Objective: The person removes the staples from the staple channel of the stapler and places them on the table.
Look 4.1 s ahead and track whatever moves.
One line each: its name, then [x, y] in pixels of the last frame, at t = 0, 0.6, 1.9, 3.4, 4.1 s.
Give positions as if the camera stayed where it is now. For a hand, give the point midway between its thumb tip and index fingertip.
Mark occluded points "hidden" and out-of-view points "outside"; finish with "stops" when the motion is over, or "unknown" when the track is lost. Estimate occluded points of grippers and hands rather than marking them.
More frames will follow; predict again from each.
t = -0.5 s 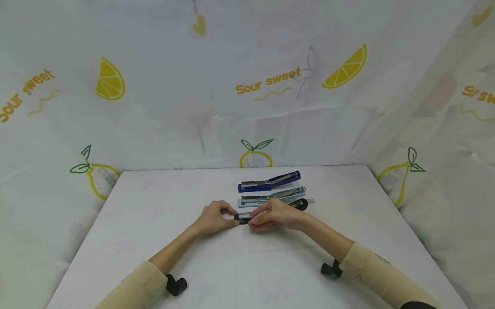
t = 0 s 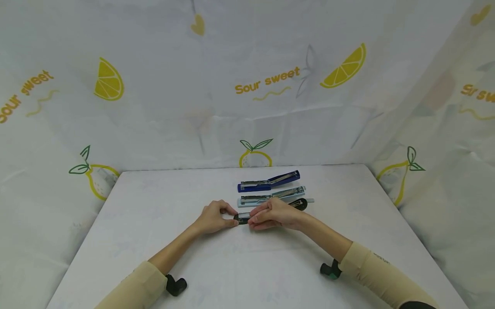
silver strip of staples: [244, 215] [243, 215] [272, 194] [312, 206] [311, 213]
right hand: [257, 219] [253, 216] [282, 196] [323, 208] [324, 216]

